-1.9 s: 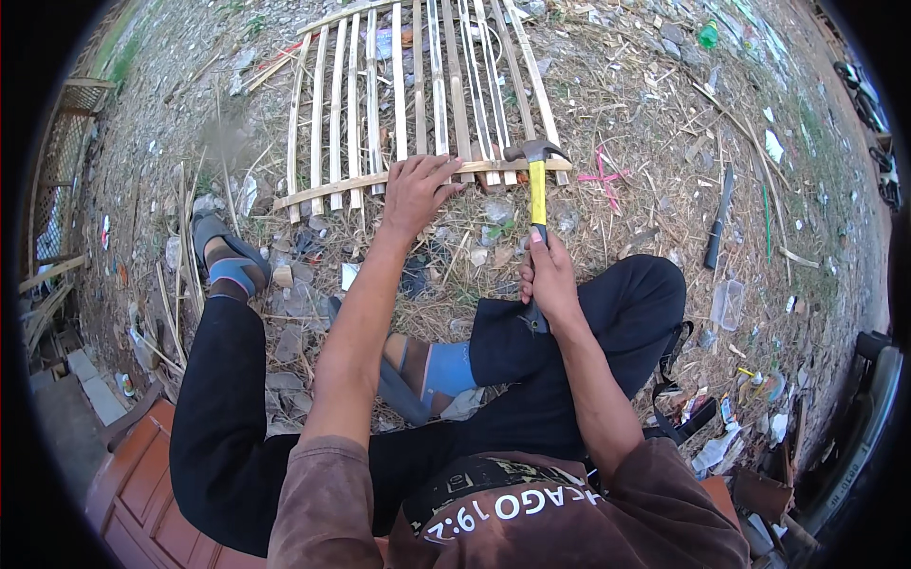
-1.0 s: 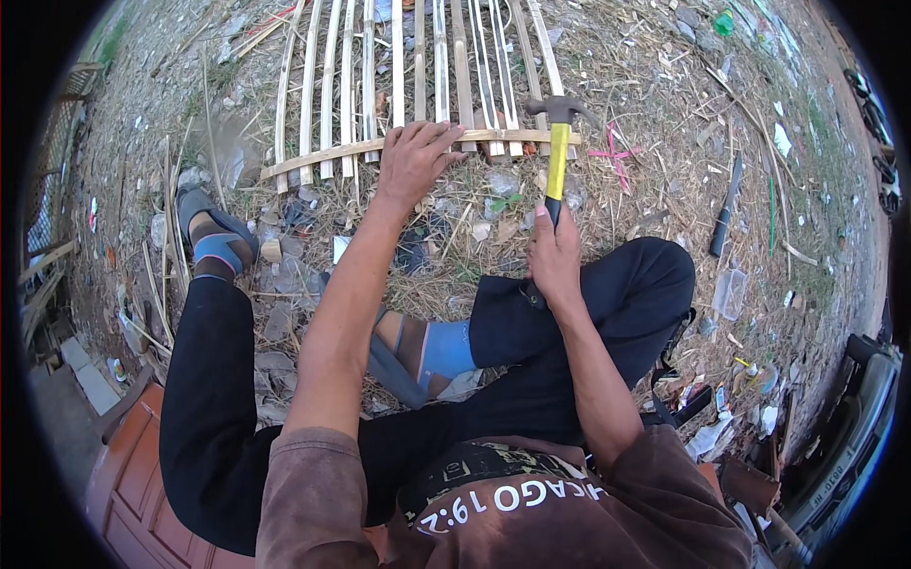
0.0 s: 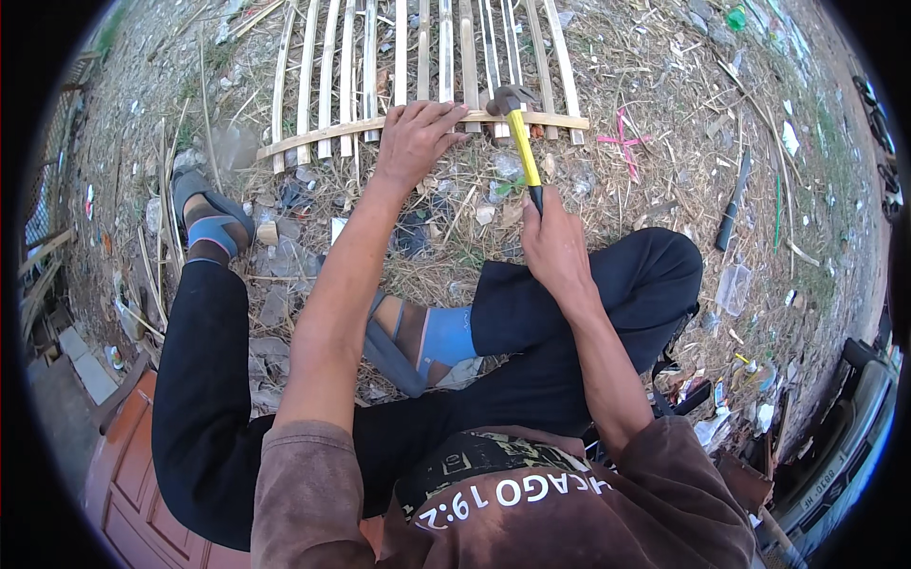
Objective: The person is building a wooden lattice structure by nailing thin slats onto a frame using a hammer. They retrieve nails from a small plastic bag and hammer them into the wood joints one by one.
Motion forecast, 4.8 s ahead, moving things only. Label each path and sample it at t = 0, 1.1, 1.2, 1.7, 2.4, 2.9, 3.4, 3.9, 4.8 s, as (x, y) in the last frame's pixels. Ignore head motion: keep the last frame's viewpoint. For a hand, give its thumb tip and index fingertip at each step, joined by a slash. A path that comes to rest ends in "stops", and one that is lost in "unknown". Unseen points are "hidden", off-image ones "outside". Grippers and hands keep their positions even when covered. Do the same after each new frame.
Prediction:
claw hammer with yellow and black handle: (528, 164) (540, 167) (542, 147) (537, 168) (650, 168) (645, 207) (633, 202) stops
wooden slat lattice panel: (419, 51) (425, 51) (417, 54) (421, 54) (414, 38) outside outside outside outside
left hand: (459, 134)/(464, 105) (464, 135)/(468, 106) (460, 136)/(463, 107) (465, 136)/(467, 106) (459, 126)/(468, 93) outside unknown
right hand: (532, 199)/(544, 202) (547, 195)/(559, 199) (542, 191)/(556, 194) (545, 197)/(556, 200) (632, 207)/(622, 223) (628, 230)/(621, 241) (613, 229)/(609, 241) (607, 229)/(604, 238) (603, 232)/(603, 237)

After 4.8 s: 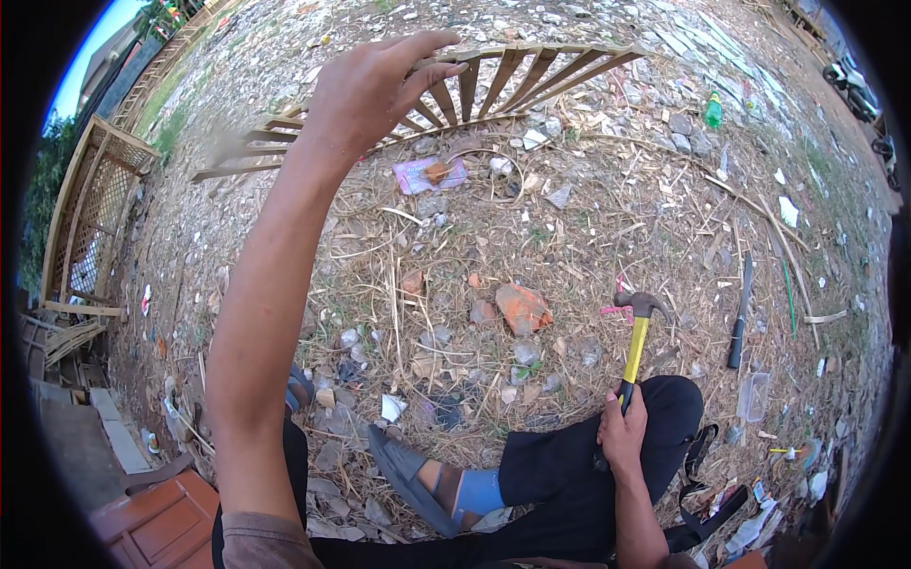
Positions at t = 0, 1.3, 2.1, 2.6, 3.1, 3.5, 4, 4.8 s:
claw hammer with yellow and black handle: (633, 361) (641, 363) (637, 364) (661, 380) (700, 405) stops
wooden slat lattice panel: (424, 105) (446, 235) (448, 232) (447, 228) (440, 227) stops
left hand: (450, 71)/(452, 39) (459, 339)/(462, 320) (509, 337)/(508, 305) (492, 336)/(497, 303) (326, 306)/(331, 287) (241, 322)/(240, 293) (228, 333)/(227, 308) (295, 378)/(300, 350)
right hand: (610, 393)/(610, 397) (603, 395)/(612, 394) (598, 394)/(608, 393) (635, 410)/(633, 404) (691, 425)/(699, 419) (758, 392)/(757, 385) (735, 387)/(736, 379) (737, 389)/(739, 387)

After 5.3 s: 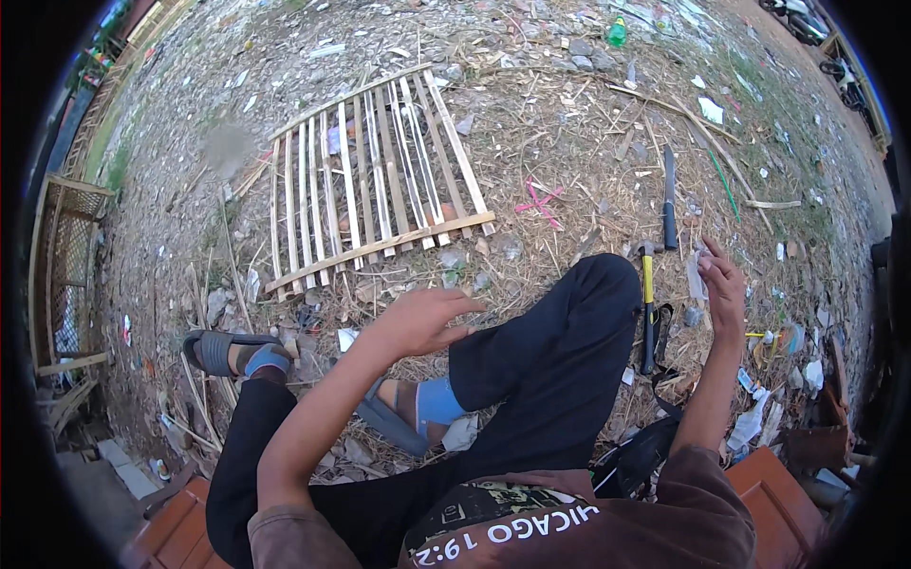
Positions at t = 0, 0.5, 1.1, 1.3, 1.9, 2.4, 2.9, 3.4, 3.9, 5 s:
claw hammer with yellow and black handle: (648, 299) (648, 299) (648, 299) (648, 299) (648, 299) (648, 299) (648, 299) (655, 288) (658, 288) (540, 245)
small metal nail: hidden (537, 271) (469, 252) (445, 235) (446, 226) hidden hidden hidden hidden hidden
left hand: (468, 329)/(477, 306) (533, 278)/(535, 261) (468, 257)/(464, 257) (446, 238)/(439, 240) (440, 228)/(434, 222) (440, 231)/(438, 224) (450, 232)/(449, 227) (447, 228)/(444, 224) stops
right hand: (704, 264)/(700, 261) (543, 279)/(537, 269) (531, 243)/(527, 242) (530, 237)/(525, 239) (518, 248)/(514, 249) (517, 248)/(513, 250) (546, 246)/(542, 240) (646, 317)/(655, 306) (652, 315)/(662, 309) (540, 277)/(548, 261)

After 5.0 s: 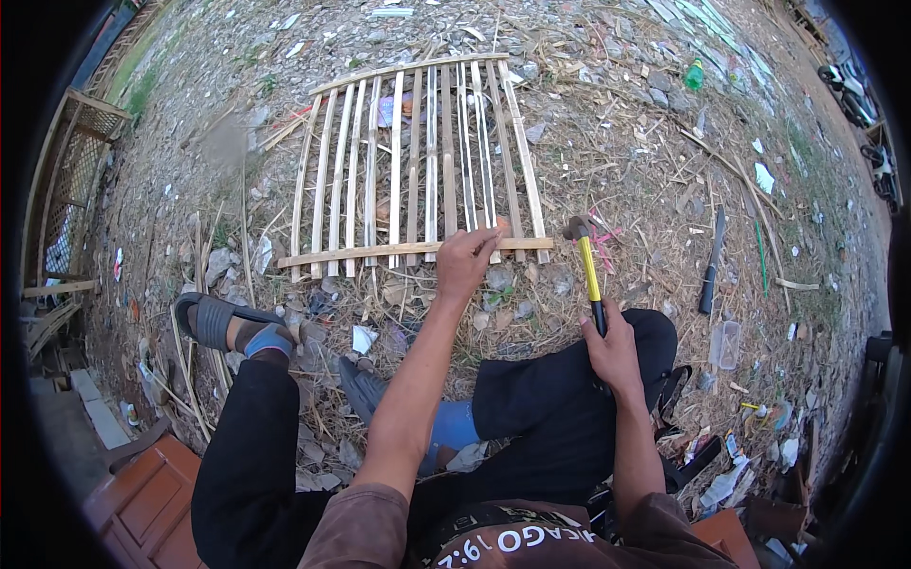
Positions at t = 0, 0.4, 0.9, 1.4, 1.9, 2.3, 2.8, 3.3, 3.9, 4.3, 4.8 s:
left hand: (495, 240)/(492, 229) (497, 237)/(494, 233) (499, 237)/(497, 230) (496, 238)/(494, 230) (498, 239)/(497, 232) (497, 238)/(496, 230) (496, 235)/(494, 225) (494, 230)/(498, 219) (435, 198)/(435, 182) (489, 176)/(492, 162) (476, 217)/(474, 207)
right hand: (584, 318)/(593, 301) (585, 314)/(604, 297) (583, 313)/(602, 296) (582, 314)/(601, 297) (581, 313)/(600, 297) (581, 314)/(599, 297) (578, 309)/(598, 293) (578, 306)/(598, 288) (569, 302)/(582, 289) (579, 308)/(591, 293) (575, 313)/(590, 292)

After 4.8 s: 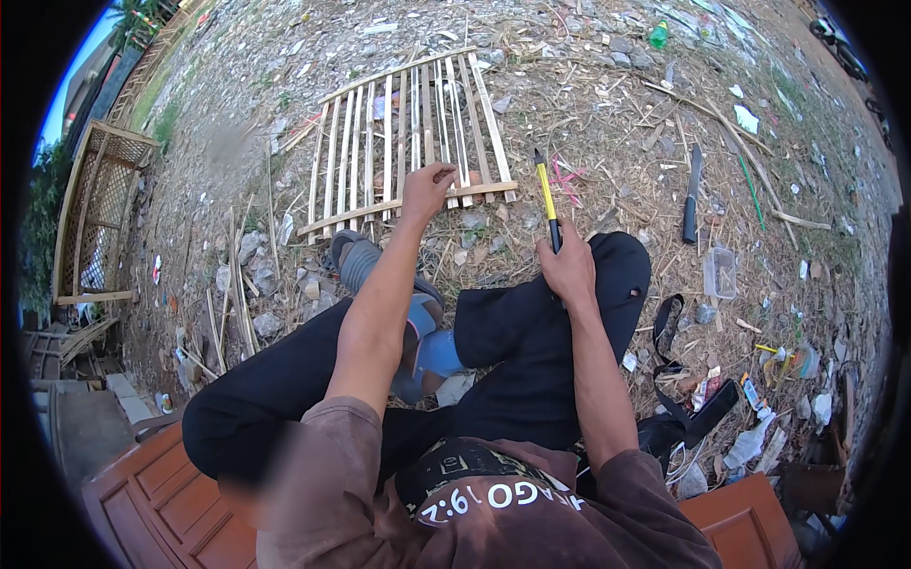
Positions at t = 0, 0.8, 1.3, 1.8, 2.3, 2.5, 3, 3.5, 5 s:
claw hammer with yellow and black handle: (551, 211) (549, 218) (523, 222) (509, 227) (502, 214) (503, 209) (497, 209) (490, 219) (516, 212)
left hand: (455, 175)/(454, 168) (474, 192)/(471, 187) stops
right hand: (543, 239)/(559, 223) (546, 243)/(558, 227) (516, 247)/(523, 237) (507, 254)/(516, 240) (498, 241)/(508, 221) (497, 240)/(508, 219) (490, 240)/(502, 216) (493, 241)/(502, 220) (506, 238)/(515, 233)

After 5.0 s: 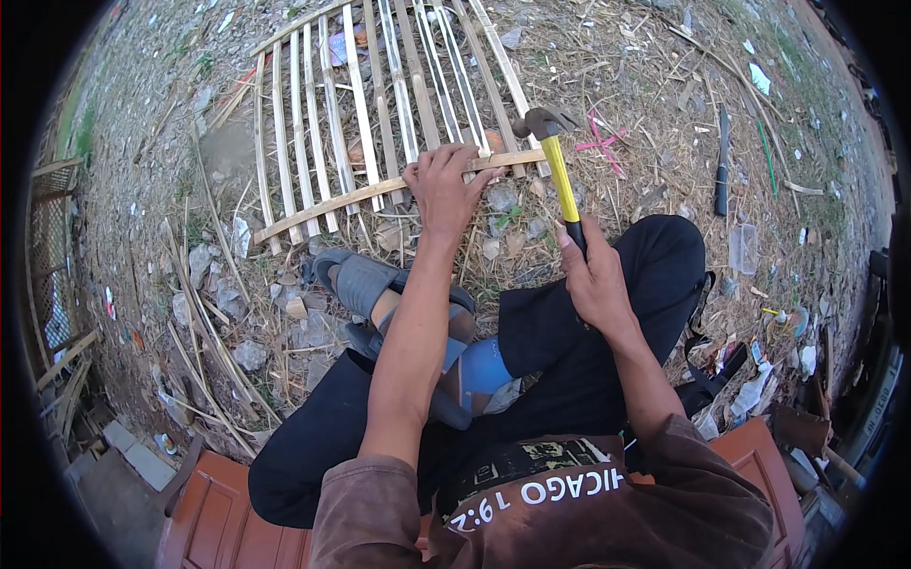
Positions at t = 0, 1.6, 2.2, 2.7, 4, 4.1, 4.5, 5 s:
claw hammer with yellow and black handle: (567, 199) (548, 196) (549, 183) (568, 172) (592, 193) (595, 194) (596, 194) (590, 198)
wooden slat lattice panel: (386, 111) (387, 113) (380, 117) (377, 119) outside outside outside (385, 37)
left hand: (493, 171)/(476, 155) (472, 169)/(464, 158) (472, 167)/(463, 158) (466, 172)/(456, 160) outside outside outside (453, 56)/(435, 50)
right hand: (560, 237)/(564, 225) (553, 223)/(565, 215) (544, 224)/(557, 223) (559, 208)/(570, 209) (577, 204)/(576, 214) (578, 205)/(577, 215) (575, 206)/(576, 209) (573, 212)/(572, 224)

